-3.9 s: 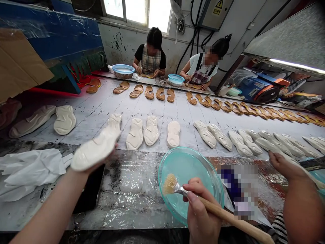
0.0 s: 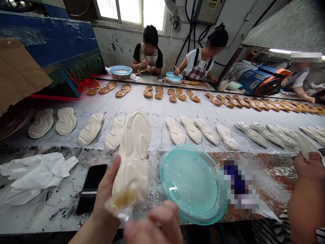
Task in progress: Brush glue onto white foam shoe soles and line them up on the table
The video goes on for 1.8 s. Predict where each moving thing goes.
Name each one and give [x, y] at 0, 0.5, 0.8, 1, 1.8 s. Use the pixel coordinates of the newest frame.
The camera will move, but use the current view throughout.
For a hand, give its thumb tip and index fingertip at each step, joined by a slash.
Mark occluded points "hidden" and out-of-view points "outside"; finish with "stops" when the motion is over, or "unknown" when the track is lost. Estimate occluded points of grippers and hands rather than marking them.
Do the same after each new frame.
wooden-handled glue brush: hidden hidden [180, 219] [184, 220] [211, 191]
white foam shoe sole: [133, 159] [131, 164] [130, 168] [133, 173] [143, 189]
left hand: [124, 155]/[143, 154] [124, 153]/[142, 153] [123, 158]/[139, 160] unknown

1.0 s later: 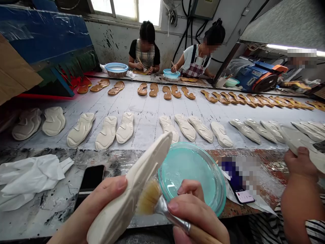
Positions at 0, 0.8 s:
wooden-handled glue brush: [183, 224] [211, 192]
white foam shoe sole: [128, 175] [140, 192]
right hand: [183, 216]/[174, 210] [190, 177]/[191, 170]

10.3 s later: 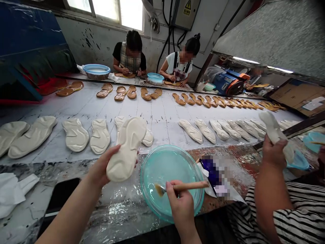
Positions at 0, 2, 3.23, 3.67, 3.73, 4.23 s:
wooden-handled glue brush: [182, 187] hidden outside outside outside [153, 238]
white foam shoe sole: [127, 149] [75, 190] [98, 176] [99, 182] [99, 182] [100, 203]
left hand: [125, 145]/[135, 145] [73, 185]/[94, 180] [85, 171]/[108, 162] [96, 167]/[117, 166] [94, 167]/[115, 166] [98, 188]/[114, 189]

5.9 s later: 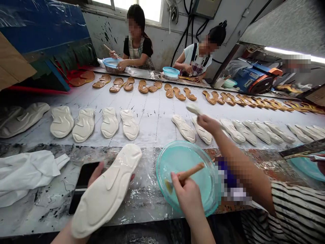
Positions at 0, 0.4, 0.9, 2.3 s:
wooden-handled glue brush: [185, 176] [188, 186] [166, 221] hidden
white foam shoe sole: [108, 190] [125, 179] [121, 181] [107, 174]
left hand: [110, 165]/[128, 165] [121, 160]/[139, 162] [113, 161]/[141, 168] [94, 145]/[126, 137]
right hand: [173, 173]/[174, 182] [179, 181]/[171, 189] [150, 207]/[143, 210] unknown

